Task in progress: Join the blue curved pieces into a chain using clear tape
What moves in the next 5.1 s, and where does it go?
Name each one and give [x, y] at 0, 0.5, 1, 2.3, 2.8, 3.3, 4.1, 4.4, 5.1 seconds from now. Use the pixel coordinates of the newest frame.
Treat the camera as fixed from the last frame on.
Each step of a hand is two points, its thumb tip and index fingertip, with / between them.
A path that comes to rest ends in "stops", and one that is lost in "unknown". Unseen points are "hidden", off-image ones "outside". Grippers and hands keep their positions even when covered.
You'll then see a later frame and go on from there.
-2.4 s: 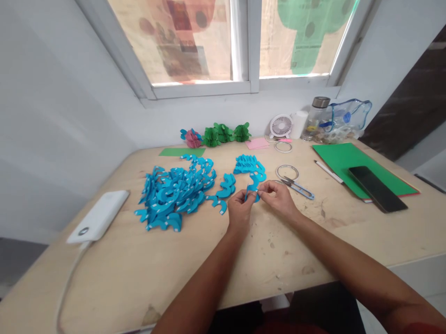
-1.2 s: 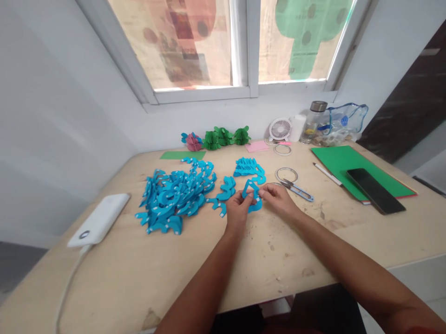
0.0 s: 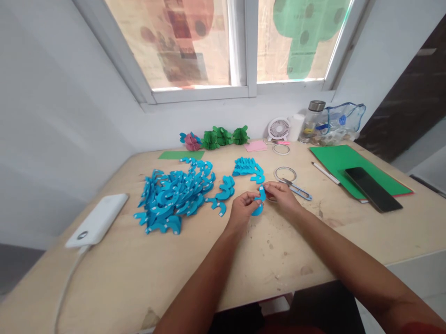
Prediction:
blue curved paper piece: [261, 202] [262, 203] [235, 188] [231, 186] stops
thin tape roll: hidden [271, 192] [271, 191] [275, 193] [277, 192] [275, 185] [271, 183] [269, 183] [260, 179]
small thread snips: [298, 191] [298, 191] [298, 191] [298, 191] [290, 184] [287, 179] [287, 182] [287, 181] [281, 180]
left hand: [263, 201]/[260, 199] [259, 199]/[261, 198] [233, 187]/[233, 182] [226, 199]/[225, 195] [272, 206]/[274, 199] [275, 197]/[275, 196] [274, 197]/[273, 198] [272, 196]/[272, 197] [266, 192]/[268, 182]
right hand: [263, 187]/[261, 193] [264, 184]/[266, 192] [270, 181]/[266, 184] [284, 175]/[280, 178] [292, 188]/[291, 185] [290, 183]/[289, 184] [278, 178]/[281, 183] [277, 183]/[280, 184] [271, 185]/[271, 184]

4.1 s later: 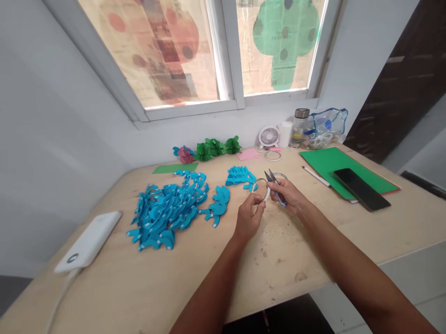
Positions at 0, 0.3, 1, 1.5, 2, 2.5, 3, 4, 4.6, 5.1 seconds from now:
thin tape roll: [261, 190] [258, 190] [249, 187] [248, 186] [250, 187] [251, 188] [251, 188] [251, 191] stops
small thread snips: [275, 187] [274, 186] [270, 186] [262, 186] [261, 187] [261, 187] [261, 186] [264, 191] [271, 186] [270, 188]
left hand: [264, 204]/[263, 204] [262, 202]/[262, 204] [255, 199]/[257, 189] [250, 194]/[248, 184] [252, 195]/[252, 186] [252, 196]/[251, 185] [252, 195]/[251, 185] [254, 198]/[252, 186] [255, 196]/[256, 188] [255, 198]/[259, 191]
right hand: [267, 184]/[270, 189] [266, 189]/[269, 190] [260, 192]/[261, 191] [263, 184]/[258, 194] [260, 190]/[259, 198] [259, 190]/[257, 195] [259, 189]/[258, 193] [257, 195]/[259, 196] [263, 187]/[265, 190] [262, 190]/[262, 191]

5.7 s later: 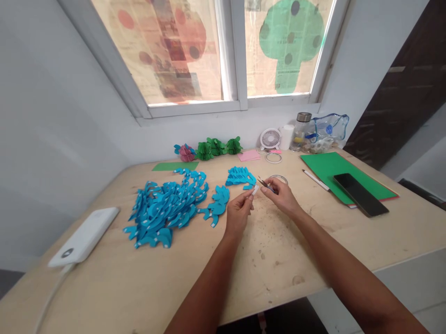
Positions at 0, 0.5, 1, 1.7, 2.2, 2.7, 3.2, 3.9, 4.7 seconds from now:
small thread snips: [267, 185] [264, 188] [262, 189] [263, 190] [265, 190] [262, 192] stops
right hand: [262, 189]/[263, 188] [260, 191]/[263, 198] [259, 192]/[261, 198] [259, 193]/[258, 199] [259, 192]/[261, 198] [257, 195]/[262, 201] [258, 194]/[261, 202] [257, 192]/[262, 200] [256, 196]/[260, 199]

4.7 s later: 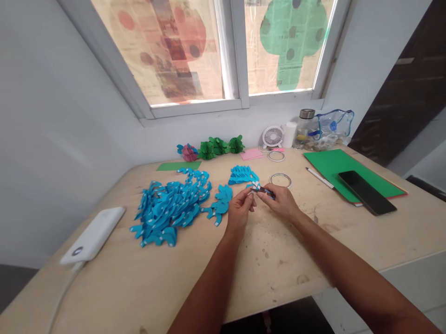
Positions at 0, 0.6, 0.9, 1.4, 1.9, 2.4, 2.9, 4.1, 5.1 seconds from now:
thin tape roll: [253, 194] [254, 195] [254, 195] [255, 195] [260, 198] [266, 204] [262, 204] stops
small thread snips: [265, 191] [265, 192] [264, 192] [265, 191] [267, 188] [266, 189] [261, 196] [259, 199] [260, 200]
left hand: [254, 195]/[255, 188] [257, 196]/[260, 192] [257, 196]/[260, 192] [257, 196]/[258, 190] [265, 203]/[263, 190] [261, 205]/[267, 198] [252, 198]/[254, 193] [246, 194]/[247, 191] [249, 199]/[252, 186]
right hand: [259, 195]/[263, 198] [258, 196]/[262, 198] [258, 196]/[261, 198] [259, 194]/[263, 197] [261, 192]/[265, 193] [261, 192]/[266, 193] [257, 200]/[263, 197] [257, 204]/[258, 197] [256, 206]/[259, 199]

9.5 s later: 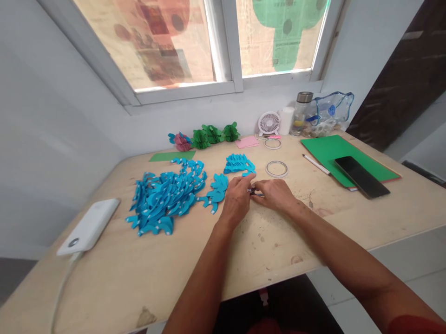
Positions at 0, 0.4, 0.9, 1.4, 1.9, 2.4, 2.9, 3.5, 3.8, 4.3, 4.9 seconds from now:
small thread snips: [255, 191] [255, 192] [255, 190] [254, 190] [255, 188] [263, 179] [281, 173] [288, 180] stops
left hand: [246, 191]/[255, 176] [247, 191]/[254, 176] [246, 191]/[253, 175] [247, 191]/[254, 176] [247, 190]/[252, 176] [247, 187]/[246, 174] [244, 182]/[233, 172] [248, 184]/[236, 172] stops
right hand: [252, 196]/[255, 191] [251, 197]/[254, 191] [251, 197]/[254, 190] [251, 197]/[253, 189] [251, 195]/[254, 189] [261, 183]/[267, 182] [282, 174]/[284, 174] [253, 186]/[250, 186] stops

